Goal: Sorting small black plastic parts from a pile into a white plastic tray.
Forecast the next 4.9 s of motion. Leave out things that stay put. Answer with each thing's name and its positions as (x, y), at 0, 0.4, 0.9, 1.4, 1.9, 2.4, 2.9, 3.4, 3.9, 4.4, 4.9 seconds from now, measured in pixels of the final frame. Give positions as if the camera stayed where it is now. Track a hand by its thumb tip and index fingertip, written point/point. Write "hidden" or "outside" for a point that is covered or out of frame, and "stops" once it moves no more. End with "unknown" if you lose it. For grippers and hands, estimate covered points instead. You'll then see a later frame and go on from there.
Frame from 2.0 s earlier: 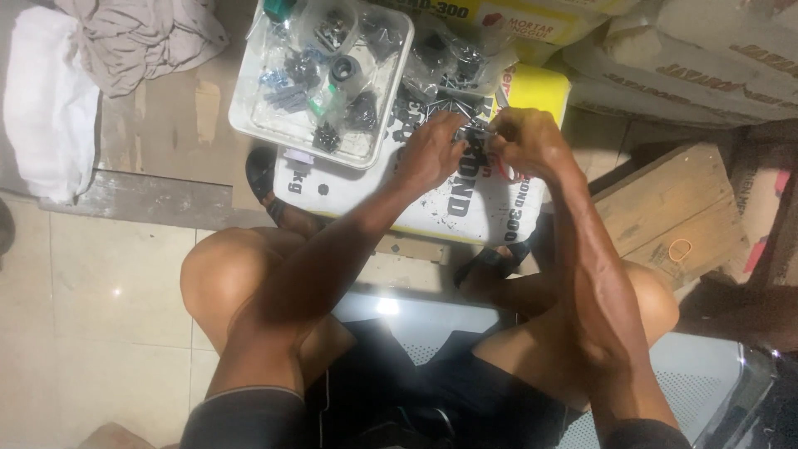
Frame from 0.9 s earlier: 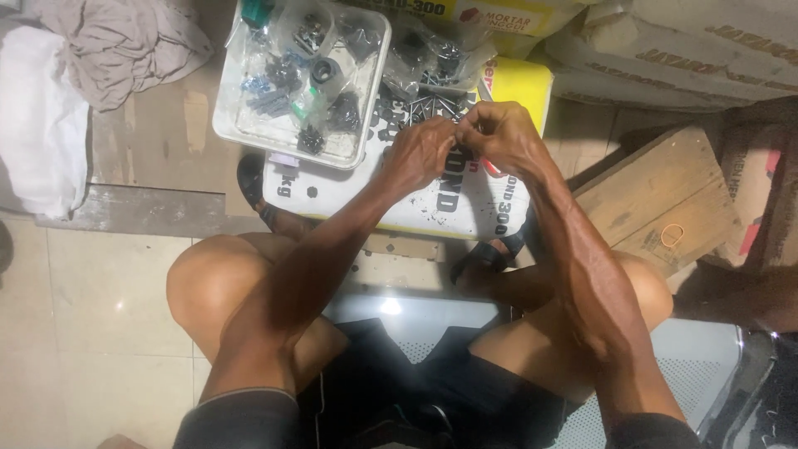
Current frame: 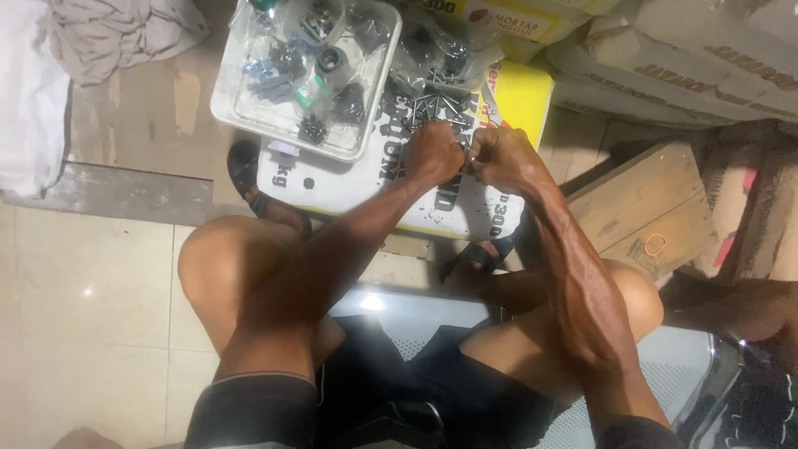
left hand: (451, 143)/(452, 148) (426, 146)/(426, 151) (443, 122)/(447, 131) (440, 131)/(447, 113) (444, 118)/(461, 128) (479, 94)/(471, 96) (441, 132)/(441, 132) (424, 123)/(424, 124) (428, 128)/(427, 131) (464, 102)/(467, 103) (460, 114)/(460, 118)
right hand: (472, 168)/(467, 160) (477, 165)/(472, 157) (470, 132)/(474, 118) (476, 134)/(477, 124) (516, 112)/(510, 111) (494, 116)/(495, 107) (472, 160)/(472, 160) (474, 158)/(467, 148) (459, 150)/(453, 136) (481, 97)/(486, 100) (464, 121)/(470, 126)

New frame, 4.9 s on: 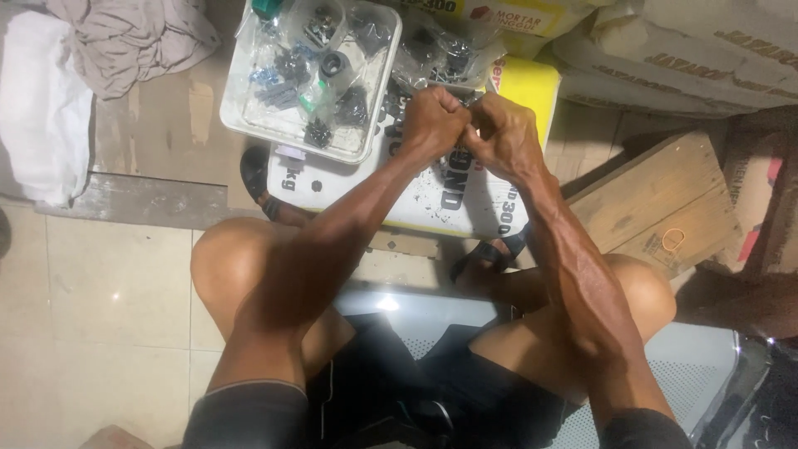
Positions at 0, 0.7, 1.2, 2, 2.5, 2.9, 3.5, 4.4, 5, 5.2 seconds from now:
left hand: (462, 113)/(462, 116) (442, 134)/(447, 128) (451, 77)/(456, 86) (464, 109)/(464, 115) (466, 105)/(465, 116) (462, 114)/(460, 127) (429, 134)/(428, 140) (454, 110)/(464, 75) (462, 108)/(465, 110) (470, 101)/(466, 107)
right hand: (465, 120)/(471, 124) (483, 162)/(477, 146) (459, 99)/(461, 115) (493, 111)/(501, 105) (493, 99)/(493, 112) (478, 126)/(483, 125) (488, 159)/(483, 145) (485, 120)/(492, 113) (481, 111)/(477, 119) (477, 118)/(476, 122)

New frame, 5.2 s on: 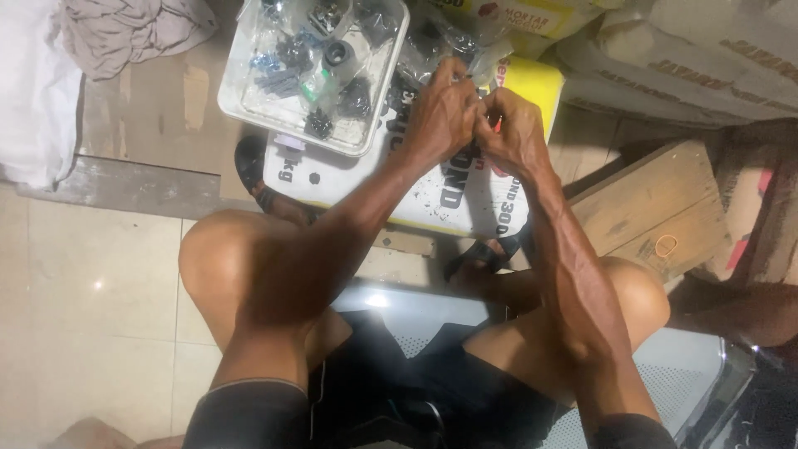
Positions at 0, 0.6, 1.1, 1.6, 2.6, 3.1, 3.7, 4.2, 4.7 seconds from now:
metal nail with round cap: hidden hidden hidden hidden (481, 91) (479, 98) (476, 121) hidden hidden
left hand: (478, 98)/(474, 104) (467, 131)/(467, 118) (433, 94)/(431, 91) (418, 90)/(431, 109) (473, 88)/(474, 93) (476, 97)/(475, 105) (464, 112)/(466, 102) (441, 132)/(439, 127) (438, 128)/(437, 121)
right hand: (485, 115)/(484, 120) (486, 151)/(485, 143) (492, 133)/(492, 143) (469, 128)/(466, 128) (486, 92)/(492, 87) (489, 99)/(489, 101) (493, 134)/(487, 132) (475, 139)/(497, 119) (467, 122)/(457, 126)

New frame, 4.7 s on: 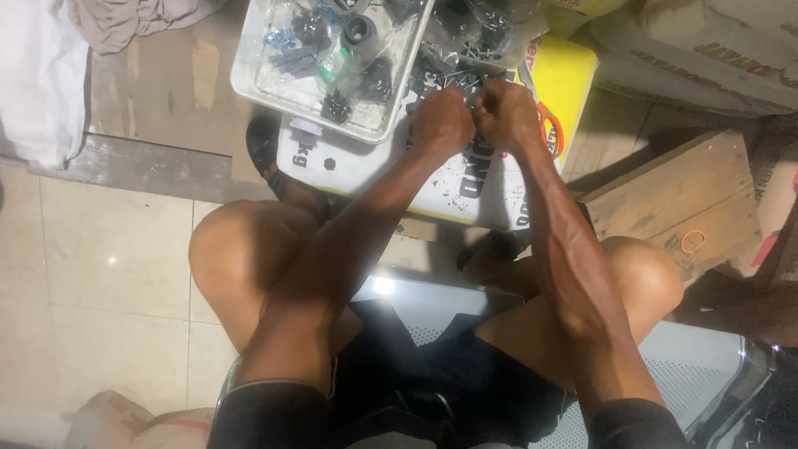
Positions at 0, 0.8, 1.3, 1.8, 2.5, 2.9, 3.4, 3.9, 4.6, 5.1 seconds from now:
metal nail with round cap: hidden hidden hidden hidden hidden hidden (497, 83) (523, 80) (509, 94) hidden
left hand: (458, 114)/(457, 107) (498, 110)/(497, 129) (513, 92)/(502, 101) (490, 86)/(492, 98) (477, 61)/(477, 70) (487, 58)/(484, 67) (484, 73)/(489, 88) (493, 78)/(496, 95) (486, 70)/(491, 84) (496, 39)/(495, 52)
right hand: (489, 109)/(478, 113) (535, 105)/(532, 100) (537, 93)/(533, 95) (524, 108)/(521, 101) (498, 98)/(494, 95) (476, 89)/(492, 83) (506, 91)/(511, 91) (541, 84)/(534, 80) (517, 98)/(517, 97) (508, 116)/(510, 133)

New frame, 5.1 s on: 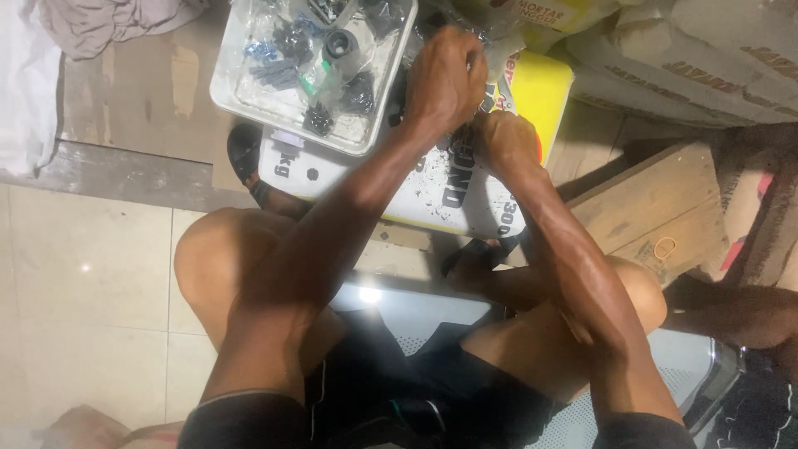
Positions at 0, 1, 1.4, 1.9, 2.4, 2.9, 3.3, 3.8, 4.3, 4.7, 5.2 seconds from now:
metal nail with round cap: hidden (490, 95) (515, 76) (493, 92) (486, 110) (475, 130) hidden hidden hidden hidden hidden
metal nail with round cap: hidden hidden hidden hidden hidden hidden hidden hidden (539, 127) (538, 77) (527, 98)
left hand: (476, 55)/(476, 67) (473, 90)/(490, 88) (489, 83)/(479, 102) (478, 79)/(484, 86) (472, 87)/(475, 94) (456, 92)/(460, 116) (469, 38)/(477, 55) (483, 50)/(486, 64) (490, 123)/(498, 117) (481, 84)/(481, 98) (465, 95)/(488, 102)
right hand: (489, 127)/(492, 144) (497, 99)/(500, 99) (518, 85)/(520, 76) (498, 89)/(511, 92) (487, 114)/(491, 113) (488, 145)/(487, 137) (484, 125)/(489, 148) (439, 115)/(441, 118) (551, 130)/(555, 128) (541, 89)/(542, 73) (538, 108)/(533, 100)

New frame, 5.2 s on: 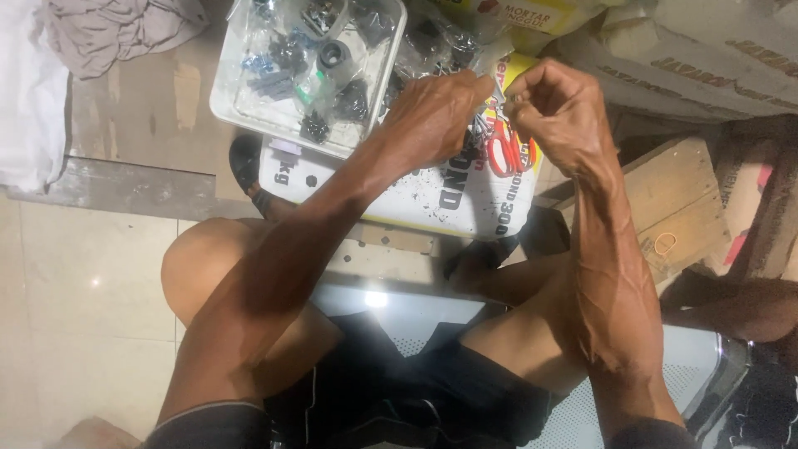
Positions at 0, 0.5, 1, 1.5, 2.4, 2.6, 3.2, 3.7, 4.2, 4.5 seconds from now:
metal nail with round cap: (514, 99) (509, 96) (478, 125) hidden hidden hidden hidden hidden hidden hidden
metal nail with round cap: hidden hidden hidden hidden (498, 91) (523, 88) (493, 76) (490, 88) (483, 120) hidden
left hand: (454, 98)/(477, 104) (467, 77)/(467, 82) (443, 98)/(447, 94) (457, 30)/(460, 39) (468, 80)/(463, 95) (496, 83)/(490, 95) (469, 75)/(480, 88) (492, 76)/(477, 81) (464, 77)/(470, 78) (439, 60)/(444, 69)
right hand: (525, 107)/(519, 100) (507, 97)/(506, 99) (481, 133)/(488, 141) (485, 134)/(480, 150) (502, 88)/(501, 88) (526, 86)/(525, 84) (497, 80)/(497, 87) (492, 92)/(496, 89) (488, 124)/(495, 122) (486, 129)/(485, 145)

